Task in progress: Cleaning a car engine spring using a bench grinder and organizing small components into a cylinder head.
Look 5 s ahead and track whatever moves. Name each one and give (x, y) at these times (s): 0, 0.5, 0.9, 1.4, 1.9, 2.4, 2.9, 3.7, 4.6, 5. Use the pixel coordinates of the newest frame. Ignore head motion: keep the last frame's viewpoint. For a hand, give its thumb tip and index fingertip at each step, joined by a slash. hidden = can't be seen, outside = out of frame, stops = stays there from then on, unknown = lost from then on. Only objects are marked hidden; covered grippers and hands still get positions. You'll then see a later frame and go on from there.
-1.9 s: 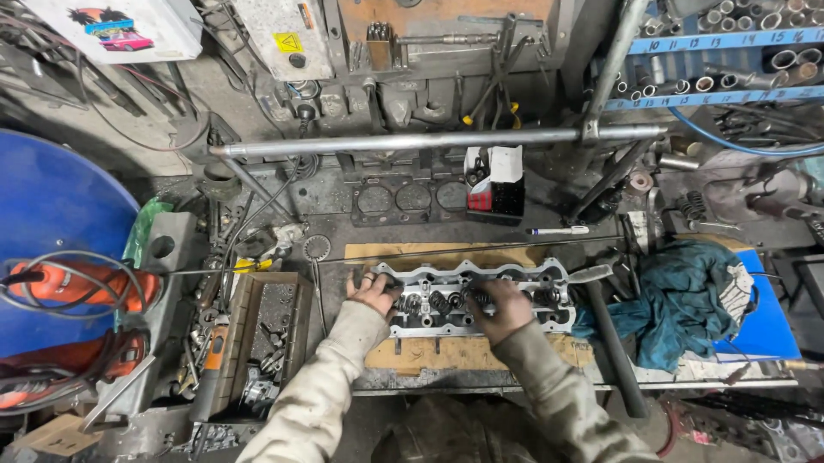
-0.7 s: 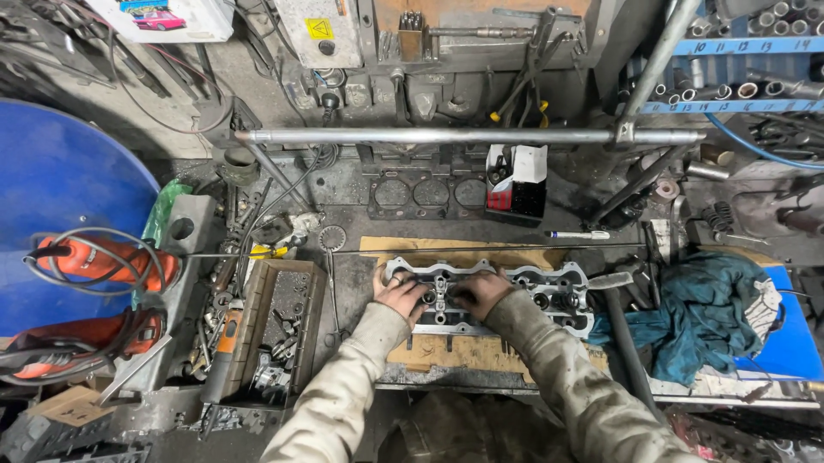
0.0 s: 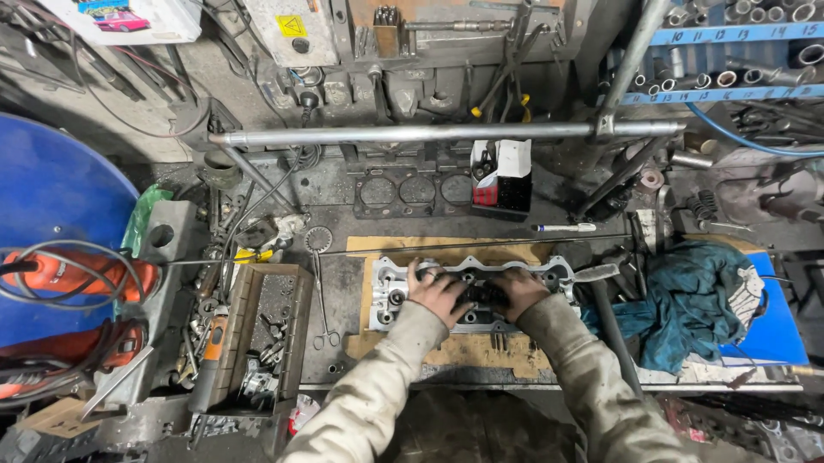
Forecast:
bunch of dark valve springs: (461, 295) (478, 291) (480, 285) (491, 285) (500, 296) (421, 324) (233, 379) hidden hidden hidden
handful of dark valve springs: (492, 293) (513, 289) (512, 295) (561, 292) (554, 294) (509, 317) (318, 368) (335, 363) (397, 359) (394, 295)
left hand: (465, 301)/(461, 284) (491, 301)/(477, 293) (483, 304)/(481, 290) (495, 308)/(499, 289) (492, 320)/(504, 309) (433, 340)/(438, 330) (246, 384)/(244, 370) (292, 330)/(295, 313) (286, 302)/(285, 295) (311, 302)/(308, 295)
right hand: (500, 311)/(497, 278) (510, 304)/(514, 273) (503, 308)/(507, 282) (559, 317)/(550, 275) (568, 308)/(547, 293) (499, 322)/(493, 308) (321, 378)/(307, 357) (327, 362)/(322, 350) (385, 358)/(381, 349) (378, 295)/(374, 285)

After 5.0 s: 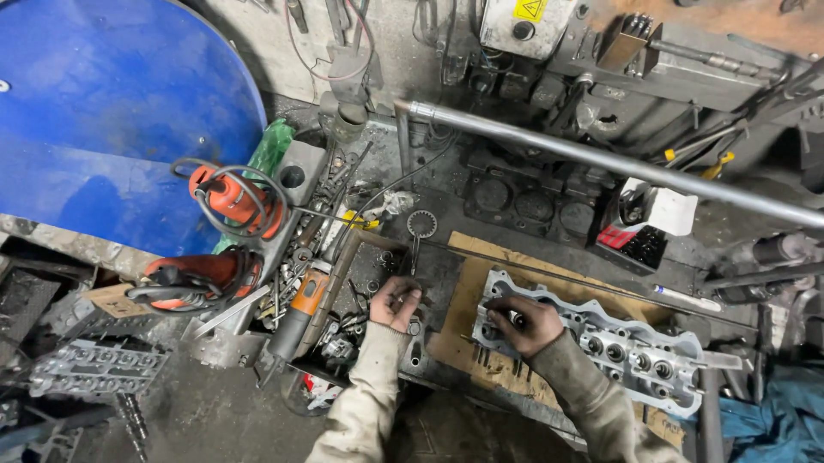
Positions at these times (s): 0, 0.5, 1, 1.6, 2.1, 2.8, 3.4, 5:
long dark metal rod: (586, 284) (586, 284) (579, 279) (633, 302) (612, 309) (586, 306) (466, 345) (569, 279)
handful of dark valve springs: (515, 319) (535, 270) hidden hidden hidden hidden hidden hidden
left hand: (417, 293)/(416, 285) (407, 271)/(407, 265) (390, 254)/(392, 245) (448, 250)/(452, 243) (443, 232)/(444, 223) (410, 220)/(413, 202) (354, 251)/(354, 231) (449, 323)/(450, 310)
right hand: (497, 313)/(494, 301) (529, 280)/(528, 267) (545, 278)/(547, 254) (569, 297)/(595, 296) (613, 319)/(636, 310) (564, 303)/(582, 295) (475, 354)/(473, 351) (509, 328)/(513, 314)

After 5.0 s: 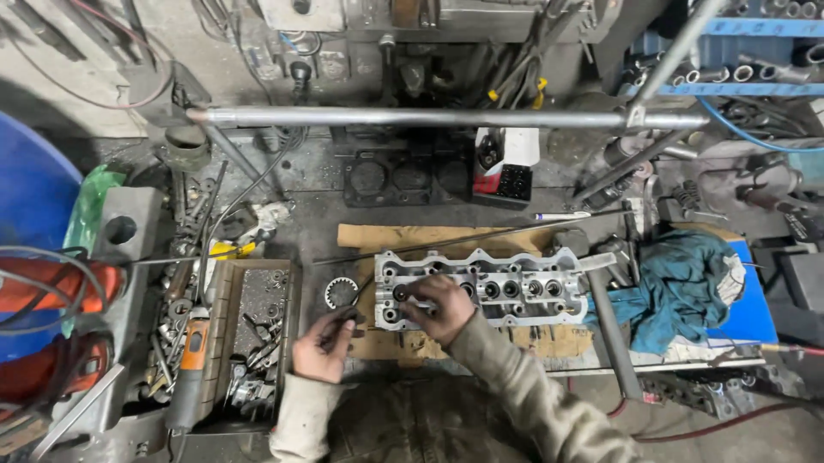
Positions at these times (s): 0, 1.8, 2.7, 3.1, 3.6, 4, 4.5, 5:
thin metal wire: hidden hidden hidden (342, 272) (390, 288) (408, 297) (356, 342) (340, 354)

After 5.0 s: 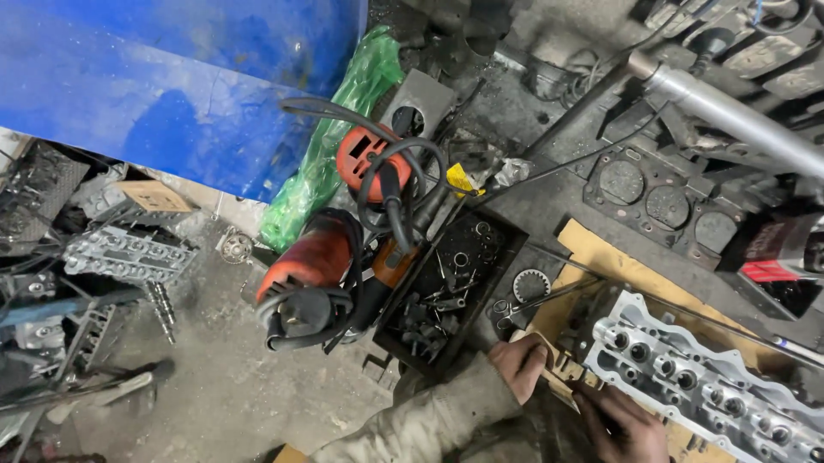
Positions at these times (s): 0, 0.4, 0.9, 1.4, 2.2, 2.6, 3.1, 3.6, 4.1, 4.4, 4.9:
thin metal wire: (556, 381) (557, 381) (529, 352) (523, 316) (524, 312) (513, 316) (512, 324) (514, 317) (511, 314) stops
bunch of dark valve springs: hidden hidden hidden hidden (478, 278) (474, 309) (496, 319) (522, 321) stops
left hand: (541, 359)/(542, 347) (542, 354)/(546, 357) (479, 261)/(484, 239) (469, 263)/(482, 245) (495, 279)/(495, 257) (494, 302)/(496, 281) (500, 312)/(506, 286) (451, 274)/(456, 258) (444, 285)/(445, 261) (444, 273)/(444, 272) (463, 275)/(459, 248)
right hand: (581, 403)/(580, 385) (577, 401)/(576, 386) (560, 390)/(561, 380) (540, 343)/(540, 336) (534, 332)/(538, 320) (523, 337)/(526, 325) (524, 341)/(525, 331) (534, 334)/(533, 327) (525, 329)/(523, 323) stops

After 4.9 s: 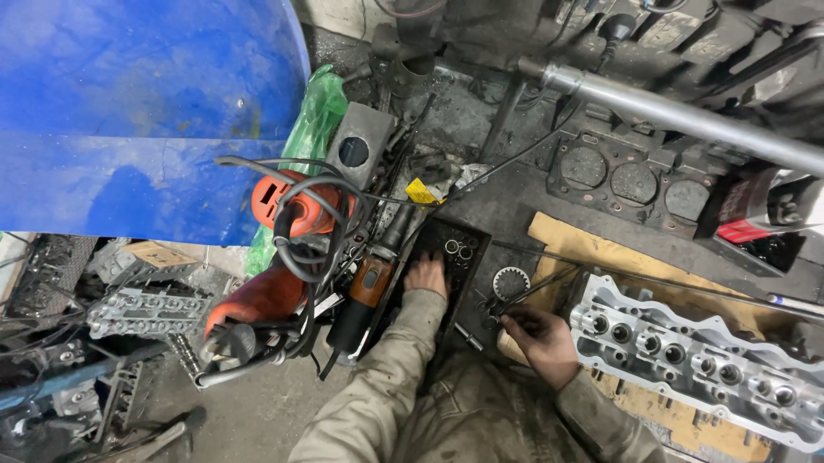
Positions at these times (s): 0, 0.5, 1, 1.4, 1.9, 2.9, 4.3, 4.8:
thin metal wire: (489, 306) (490, 309) (497, 309) (493, 303) (499, 304) (504, 313) (498, 296) (504, 291)
bunch of dark valve springs: (497, 311) (495, 310) (499, 309) (498, 308) (502, 306) (511, 319) (509, 311) (512, 305)
left hand: (447, 279)/(439, 253) (449, 265)/(448, 240) (436, 265)/(438, 260) (467, 284)/(466, 271) (447, 279)/(443, 263) (476, 303)/(472, 285) (445, 272)/(453, 240) (452, 269)/(457, 242)
right hand: (505, 322)/(504, 316) (505, 324)/(505, 317) (506, 322)/(506, 316) (506, 323)/(507, 316) (514, 321)/(514, 315) (525, 333)/(536, 312) (527, 324)/(523, 329) (531, 321)/(527, 322)

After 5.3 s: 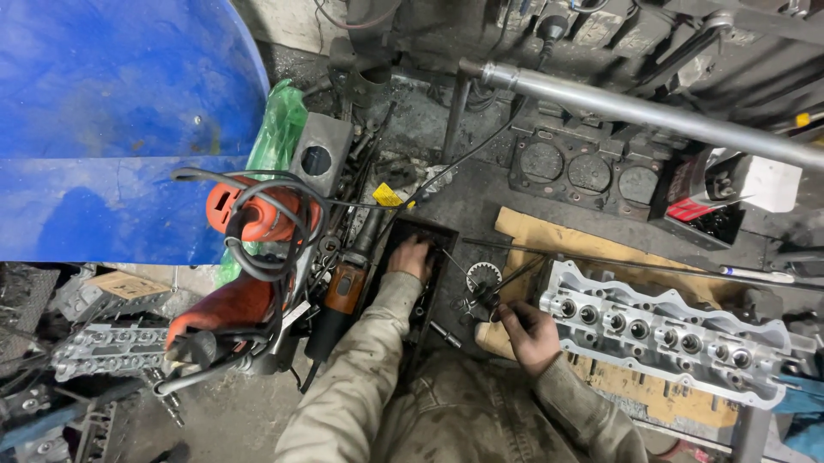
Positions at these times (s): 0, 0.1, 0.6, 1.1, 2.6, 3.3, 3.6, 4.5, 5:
thin metal wire: (476, 286) (477, 285) (469, 298) (467, 310) outside hidden hidden hidden outside
bunch of dark valve springs: (485, 297) (486, 297) (481, 307) (477, 317) outside hidden hidden hidden outside
left hand: (430, 262)/(429, 245) (429, 255)/(422, 242) (430, 274)/(424, 259) (420, 289)/(419, 270) outside outside outside outside outside
right hand: (502, 310)/(498, 318) (502, 311)/(499, 317) (496, 320)/(496, 324) (496, 333)/(494, 334) outside outside outside outside outside

